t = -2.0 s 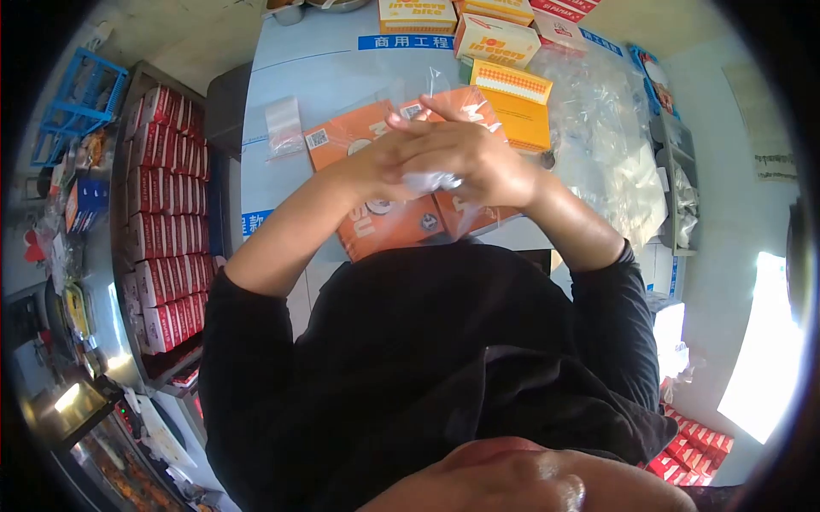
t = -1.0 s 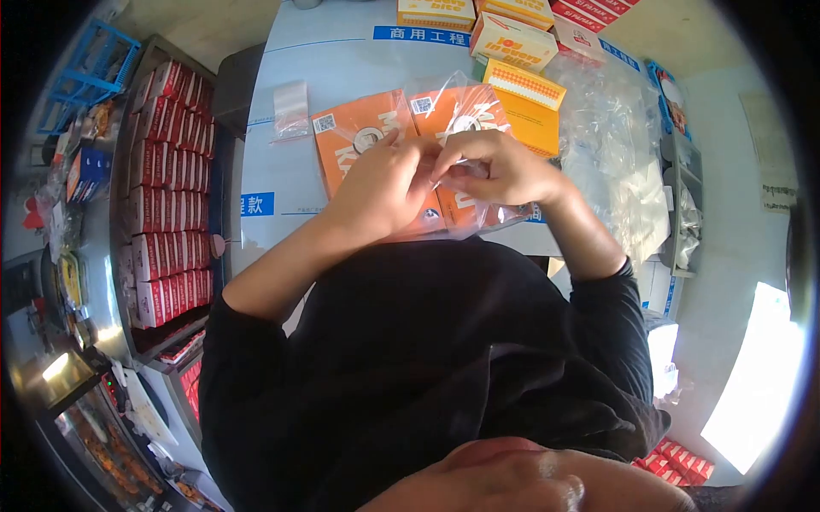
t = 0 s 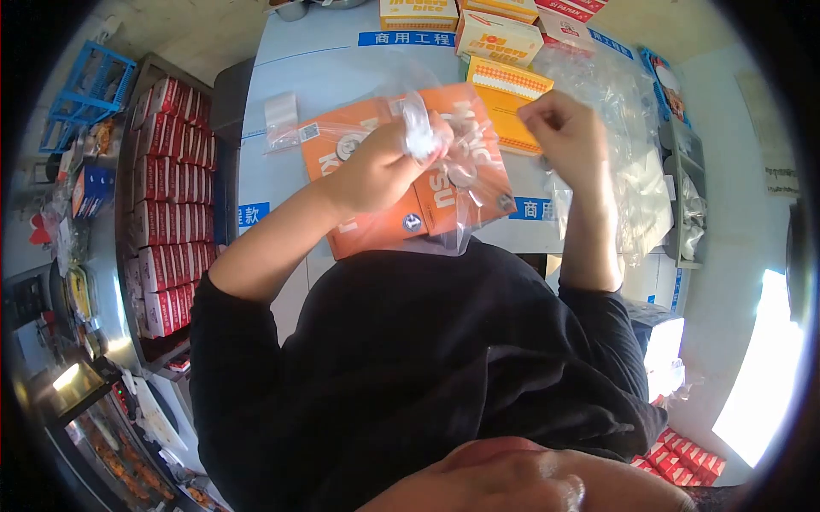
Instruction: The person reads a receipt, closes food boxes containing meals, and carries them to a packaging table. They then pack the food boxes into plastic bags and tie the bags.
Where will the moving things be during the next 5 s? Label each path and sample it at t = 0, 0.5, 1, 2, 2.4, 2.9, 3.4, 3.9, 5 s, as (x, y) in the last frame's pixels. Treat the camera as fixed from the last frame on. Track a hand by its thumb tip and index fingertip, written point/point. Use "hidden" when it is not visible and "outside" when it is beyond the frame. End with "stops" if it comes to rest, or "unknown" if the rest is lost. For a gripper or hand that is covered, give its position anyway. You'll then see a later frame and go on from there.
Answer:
clear bag of orange food boxes: (410, 169) (408, 166) (407, 176) (402, 170) (403, 169) (404, 171) (401, 170) (412, 174) (551, 363)
left hand: (438, 156)/(444, 153) (445, 159)/(454, 145) (444, 177)/(454, 160) (424, 168)/(435, 144) (425, 172)/(421, 163) (418, 172)/(420, 162) (428, 193)/(428, 188) (396, 118)/(402, 87) (529, 273)/(538, 258)
right hand: (524, 121)/(524, 117) (467, 163)/(469, 144) (435, 152)/(413, 116) (438, 186)/(432, 175) (434, 173)/(442, 145) (433, 177)/(439, 145) (437, 173)/(439, 142) (497, 177)/(474, 129) (595, 434)/(617, 429)

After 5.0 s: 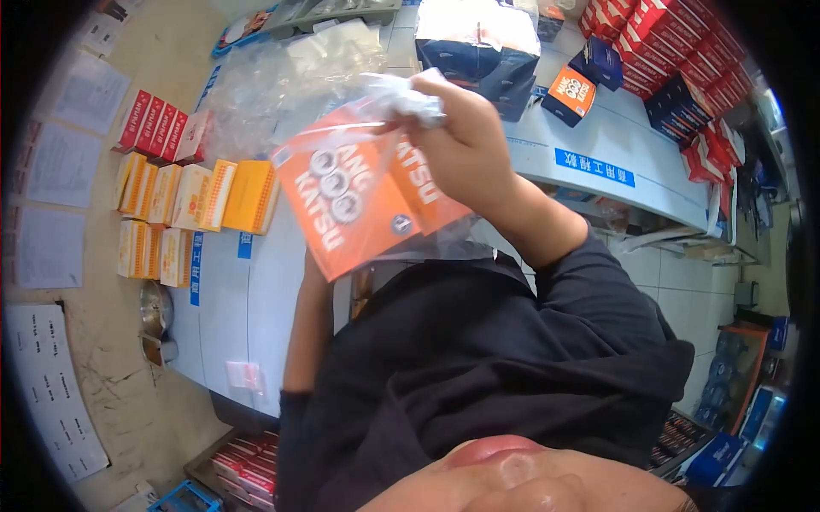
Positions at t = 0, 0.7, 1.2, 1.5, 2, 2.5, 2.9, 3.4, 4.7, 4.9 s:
clear bag of orange food boxes: (372, 186) (474, 65) (489, 62) stops
orange and blue Mang Katsu box: hidden hidden outside outside outside outside outside outside (269, 270) (265, 269)
left hand: (328, 199)/(330, 184) (430, 75)/(426, 80) (377, 143)/(366, 141) (322, 412)/(318, 401) outside outside outside outside (248, 303)/(255, 293) (207, 297)/(205, 300)
right hand: (412, 123)/(391, 95) (515, 8)/outside (469, 6)/outside (286, 228)/(270, 210) outside outside outside outside (280, 211)/(286, 207) (337, 132)/(333, 120)

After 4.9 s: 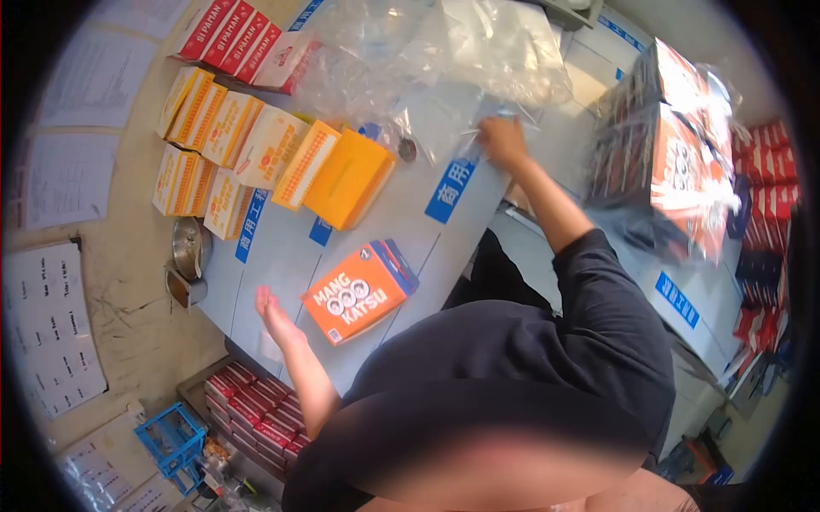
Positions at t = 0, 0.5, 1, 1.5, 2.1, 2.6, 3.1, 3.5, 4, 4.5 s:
large clear plastic bag: (459, 115) (389, 30) (303, 40) (334, 73) stops
clear plastic carrier bag: hidden hidden (504, 57) (495, 50) (480, 16) (509, 62) (505, 52) (417, 267) (373, 423) (324, 475)
left hand: (269, 295)/(262, 288) (329, 2)/(316, 2) outside (288, 240)/(272, 214) (409, 297)/(394, 261) (383, 396)/(379, 377) (438, 357)/(433, 332) (436, 303)/(468, 289) (358, 466)/(362, 452) outside
right hand: (478, 144)/(478, 124) outside (515, 55)/(513, 58) (508, 55)/(510, 54) outside (527, 66)/(522, 54) (520, 50)/(518, 39) (464, 348)/(456, 342) (373, 402)/(347, 343) (334, 388)/(325, 383)

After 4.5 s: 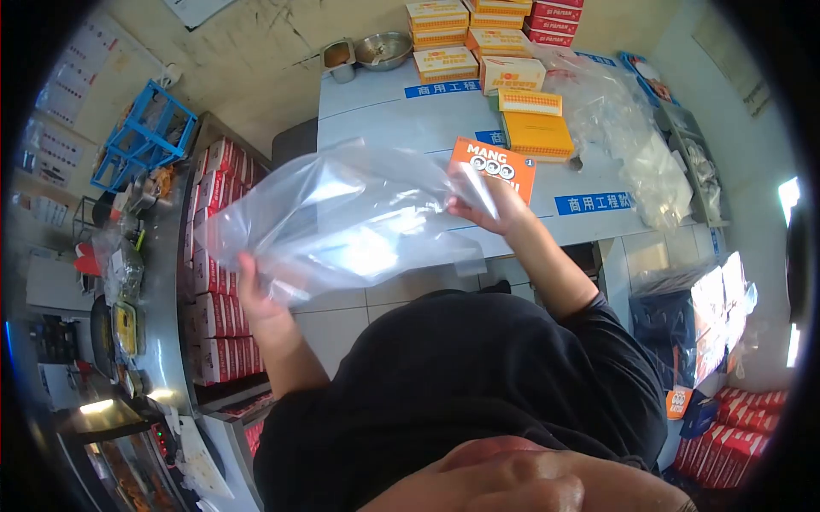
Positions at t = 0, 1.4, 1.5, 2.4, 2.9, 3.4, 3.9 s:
orange and blue Mang Katsu box: (493, 170) (493, 170) (493, 170) (493, 170) (493, 170) (492, 169) (505, 134)
clear plastic carrier bag: (346, 220) (363, 281) (375, 284) (365, 212) (255, 128) (356, 185) (392, 167)
left hand: (242, 263)/(286, 261) (386, 275)/(383, 276) (371, 275)/(372, 274) (303, 302)/(289, 303) (145, 214)/(137, 210) (447, 186)/(439, 183) (470, 156)/(465, 144)
right hand: (466, 175)/(449, 172) (401, 278)/(398, 266) (399, 273)/(397, 264) (436, 120)/(454, 107) outside (522, 173)/(522, 184) (527, 158)/(524, 143)

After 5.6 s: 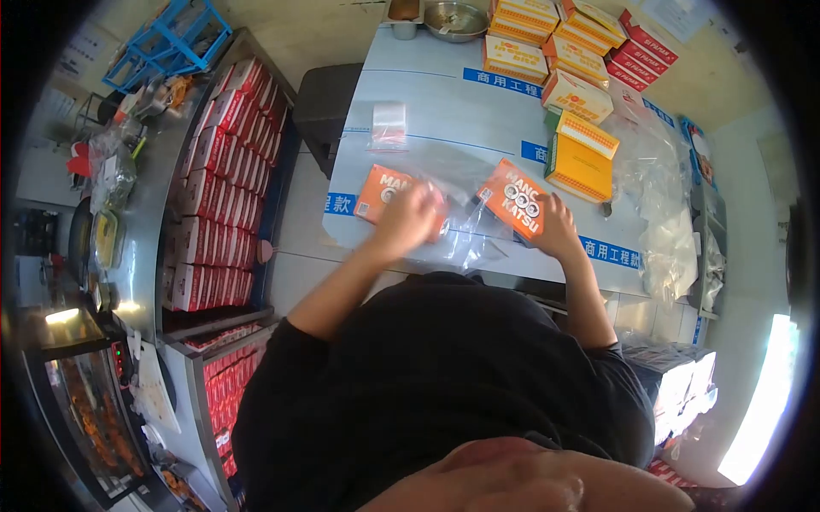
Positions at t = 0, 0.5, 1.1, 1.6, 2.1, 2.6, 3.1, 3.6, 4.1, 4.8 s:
orange and blue Mang Katsu box: (516, 200) (528, 212) (380, 208) (400, 208) (515, 191) (523, 201) stops
clear plastic carrier bag: (436, 211) (415, 194) (334, 190) (425, 211) (556, 175) (569, 189) (515, 180) (467, 175) stops
bag of white plastic spoons: hidden hidden hidden hidden hidden hidden (715, 288) (730, 286) (766, 201) (740, 184)
left hand: (437, 200)/(434, 203) (366, 158)/(378, 139) (284, 168)/(287, 146) (393, 215)/(392, 180) (402, 74)/(440, 68) (528, 121)/(515, 104) unknown
right hand: (532, 230)/(540, 195) (524, 223)/(520, 173) (417, 242)/(364, 160) (445, 249)/(449, 212) (639, 191)/(643, 185) (754, 190)/(755, 186) (711, 283)/(711, 294) (739, 289)/(737, 293) (733, 185)/(727, 175) (687, 182)/(681, 177)

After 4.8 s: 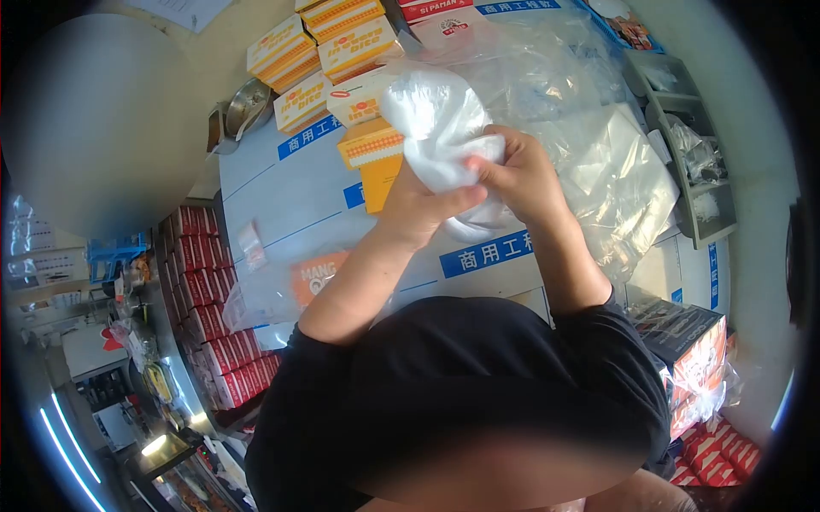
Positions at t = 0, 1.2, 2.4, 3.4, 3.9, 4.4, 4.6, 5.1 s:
orange and blue Mang Katsu box: (323, 279) (323, 279) (323, 279) (323, 279) (275, 336) (346, 303) (348, 288) (388, 326)
clear plastic carrier bag: (275, 297) (275, 297) (307, 287) (352, 294) (315, 305) (388, 303) (390, 306) (400, 323)
bag of white plastic spoons: (448, 147) (425, 143) (710, 215) (675, 264) stops
left hand: (470, 173)/(464, 130) (429, 165)/(420, 127) (246, 300)/(215, 276) (229, 387)/(236, 336) (180, 385)/(205, 330) (312, 330)/(301, 294) (330, 323)/(332, 297) (375, 335)/(389, 312)
right hand: (459, 160)/(461, 149) (466, 164)/(475, 153) (728, 233)/(722, 224) (356, 341)/(353, 330) (319, 378)/(330, 361) (389, 335)/(381, 279) (340, 323)/(331, 305) (340, 278)/(339, 273)

